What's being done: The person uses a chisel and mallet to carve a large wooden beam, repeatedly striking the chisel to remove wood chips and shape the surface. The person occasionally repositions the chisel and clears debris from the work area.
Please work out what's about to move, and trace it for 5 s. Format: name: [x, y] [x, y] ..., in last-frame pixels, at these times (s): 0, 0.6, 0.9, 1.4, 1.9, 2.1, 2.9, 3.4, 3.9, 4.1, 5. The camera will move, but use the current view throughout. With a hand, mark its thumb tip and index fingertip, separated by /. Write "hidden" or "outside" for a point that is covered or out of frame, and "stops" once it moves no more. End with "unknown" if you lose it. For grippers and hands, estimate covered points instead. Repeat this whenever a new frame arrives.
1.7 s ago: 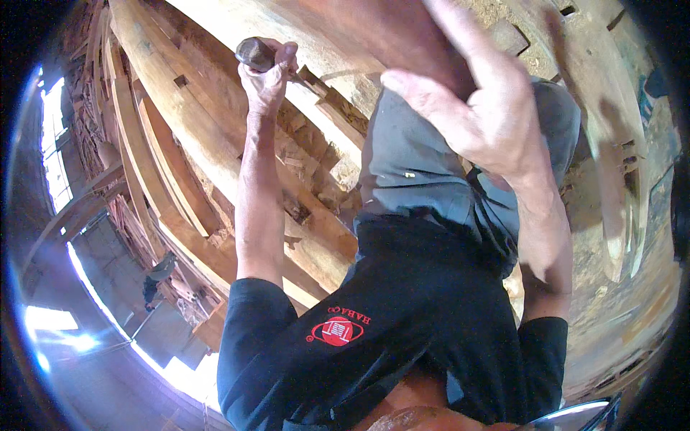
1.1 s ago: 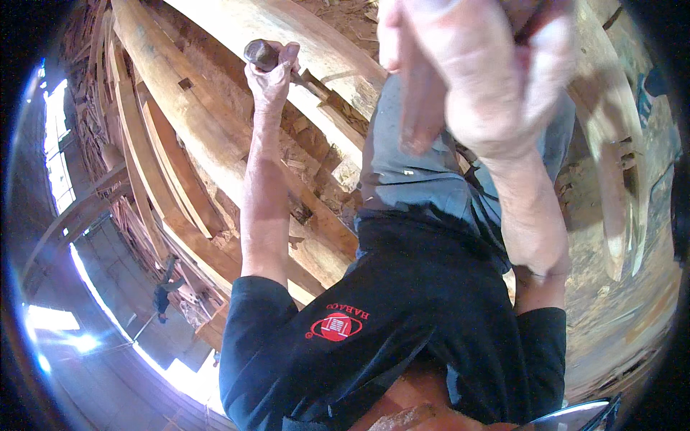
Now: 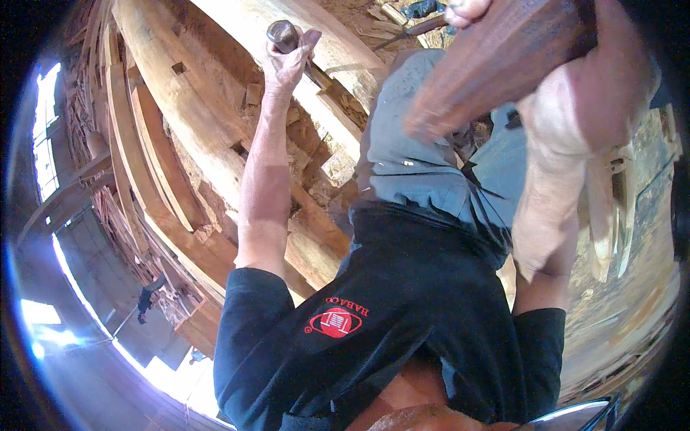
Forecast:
wide-bladed chisel with dark handle: [293, 52] [292, 55] [294, 49] [285, 51] [292, 25] [282, 27] [279, 41] [280, 48] [287, 34] [290, 36] [288, 42]
long wooden club mallet: [517, 48] [504, 63] [374, 36] [344, 48] [504, 62] [503, 39] [328, 25] [328, 29] [505, 28] [483, 29] [466, 23]
left hand: [318, 33]/[305, 38] [313, 28]/[302, 36] [328, 33]/[310, 46] [293, 36]/[290, 37] [296, 0]/[299, 18] outside/[290, 14] [304, 20]/[298, 28] [318, 39]/[305, 42] [307, 6]/[297, 20] [319, 17]/[306, 28] [313, 19]/[300, 29]
right hand: [509, 61]/outside [471, 38]/[459, 16] [408, 86]/[419, 32] [395, 96]/[401, 48] [485, 54]/[504, 22] [491, 44]/[501, 14] [389, 70]/[394, 21] [387, 82]/[398, 31] [468, 24]/outside [429, 42]/outside [431, 30]/outside

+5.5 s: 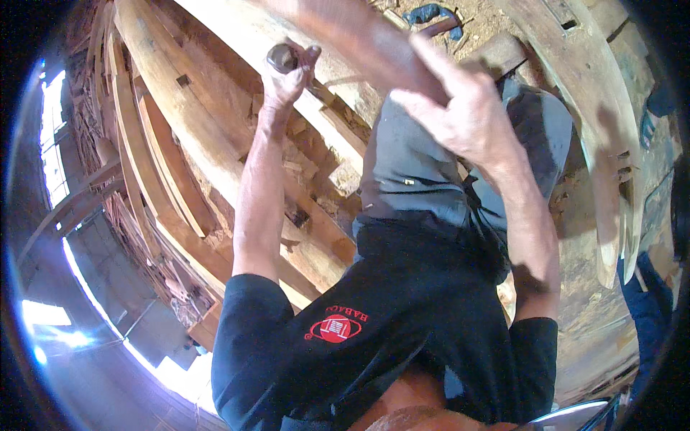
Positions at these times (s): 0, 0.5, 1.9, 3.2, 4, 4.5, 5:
wide-bladed chisel with dark handle: [291, 67] [302, 59] [301, 81] [300, 57] [300, 64] [294, 52] [277, 48]
long wooden club mallet: [377, 48] [377, 56] [463, 84] [344, 44] [514, 76] [457, 93] [487, 103]
left hand: [314, 49]/[306, 59] [332, 53]/[321, 58] [325, 68]/[317, 75] [331, 46]/[321, 45] [328, 52]/[313, 56] [330, 52]/[321, 59] [298, 23]/[286, 26]
right hand: [404, 96]/[419, 35] [388, 100]/[403, 42] [453, 128]/[475, 85] [397, 103]/[409, 45] [457, 89]/[459, 44] [450, 117]/[467, 86] [479, 126]/[493, 103]

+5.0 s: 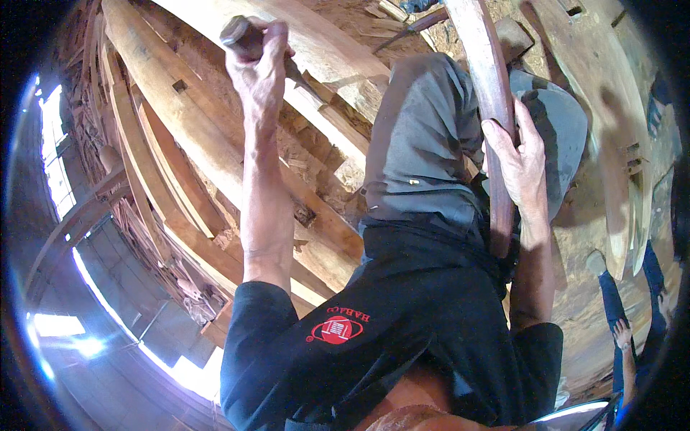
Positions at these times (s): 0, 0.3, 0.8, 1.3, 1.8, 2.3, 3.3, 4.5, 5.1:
wide-bladed chisel with dark handle: [265, 52] [301, 36] [301, 55] [292, 67] [299, 62] [295, 70] [322, 52] [306, 70] [306, 53]
long wooden club mallet: [494, 97] [519, 95] [378, 44] [347, 59] [578, 86] [575, 153] [526, 113] [354, 57] [597, 163]
left hand: [285, 24]/[273, 28] [328, 24]/[309, 28] [328, 45]/[313, 47] [321, 53]/[309, 59] [324, 54]/[310, 63] [320, 65]/[305, 73] [354, 41]/[331, 46] [334, 66]/[321, 62] [336, 36]/[315, 46]
right hand: [486, 123]/[500, 96] [508, 116]/[518, 83] [414, 99]/[427, 46] [413, 106]/[439, 82] [411, 148]/[444, 90] [545, 228]/[540, 117] [498, 102]/[486, 74] [413, 143]/[447, 126] [638, 133]/[601, 75]

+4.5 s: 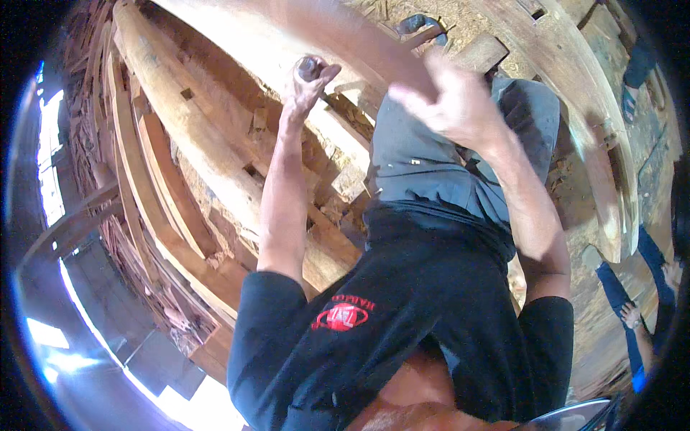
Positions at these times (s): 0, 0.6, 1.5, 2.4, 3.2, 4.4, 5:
wide-bladed chisel with dark handle: [312, 74] [319, 52] [291, 67] [300, 132] [311, 144] [351, 139] [323, 18]
long wooden club mallet: [361, 45] [550, 85] [416, 22] [523, 91] [491, 63] outside outside
left hand: [336, 71]/[325, 68] [340, 43]/[321, 52] [320, 57]/[307, 60] [305, 96]/[294, 102] [326, 118]/[310, 126] [336, 99]/[323, 113] [328, 15]/[332, 24]
right hand: [410, 109]/[435, 97] [569, 50]/[536, 29] [383, 73]/[399, 44] [524, 117]/[524, 125] [508, 92]/[509, 102] outside outside

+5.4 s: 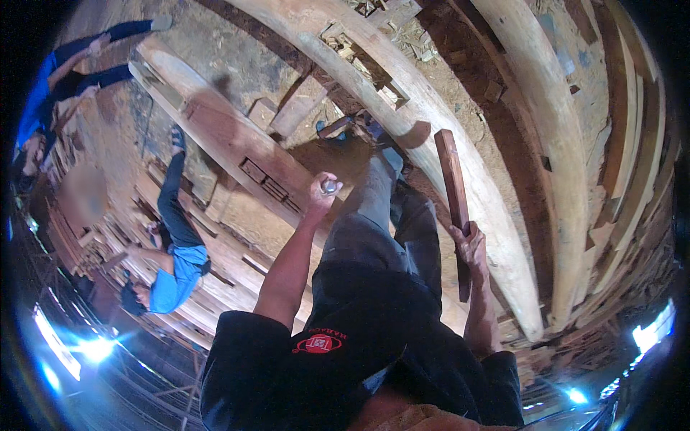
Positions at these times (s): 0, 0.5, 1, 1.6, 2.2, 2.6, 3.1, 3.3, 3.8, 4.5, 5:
wide-bladed chisel with dark handle: [328, 187] [347, 187] [334, 150] [331, 108] stops
long wooden club mallet: [457, 205] [500, 155] [480, 97] [503, 66] [470, 73] [489, 88] [487, 88] [474, 88] [439, 63] [373, 105] [422, 107]
long narrow chisel with reddish handle: [340, 126] hidden hidden [347, 129] [305, 121] [346, 123] [348, 114] [343, 128] [349, 125] [372, 115] [346, 125]
left hand: [341, 184]/[334, 181] [363, 183]/[355, 182] [350, 140]/[338, 135] [336, 125]/[333, 135] [289, 120]/[286, 121] [330, 131]/[335, 114] [343, 117]/[343, 100] [351, 120]/[342, 113] [364, 114]/[348, 109] [375, 101]/[374, 93] [351, 116]/[350, 117]
right hand: [452, 228]/[463, 234] [497, 183]/[510, 184] [495, 117]/[501, 121] [523, 110]/[532, 120] [482, 91]/[482, 102] [490, 93]/[490, 103] [488, 100]/[494, 106] [476, 101]/[484, 106] [450, 105]/[457, 93] [432, 114]/[403, 82] [407, 130]/[418, 68]

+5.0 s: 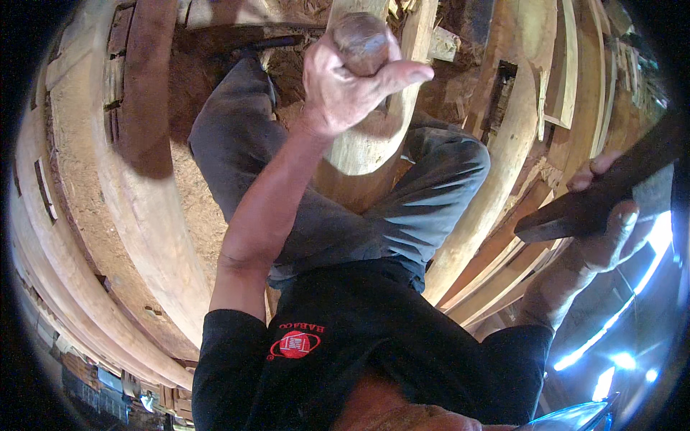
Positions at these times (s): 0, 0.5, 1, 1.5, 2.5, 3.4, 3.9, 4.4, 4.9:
long wooden club mallet: [615, 189] [606, 155] [538, 66] [572, 100] [480, 174] [433, 90] hidden hidden hidden
long narrow chisel with reddish handle: [364, 54] [347, 64] [371, 64] [411, 68] [412, 23] [403, 129] [379, 140] [383, 97] [479, 36]
left hand: [408, 52]/[386, 52] [383, 52]/[370, 53] [408, 63]/[395, 64] [447, 88]/[428, 74] [441, 21]/[432, 30] [402, 188]/[409, 175] [388, 155]/[411, 115] [388, 8]/outside [394, 28]/[381, 26]
right hand: [631, 210]/[618, 149] [645, 148]/[624, 82] [537, 112]/[553, 51] [534, 130]/[567, 77] [466, 197]/[466, 195] [430, 95]/[433, 92] [384, 136]/[369, 128] [388, 91]/[379, 85] [477, 79]/[481, 57]

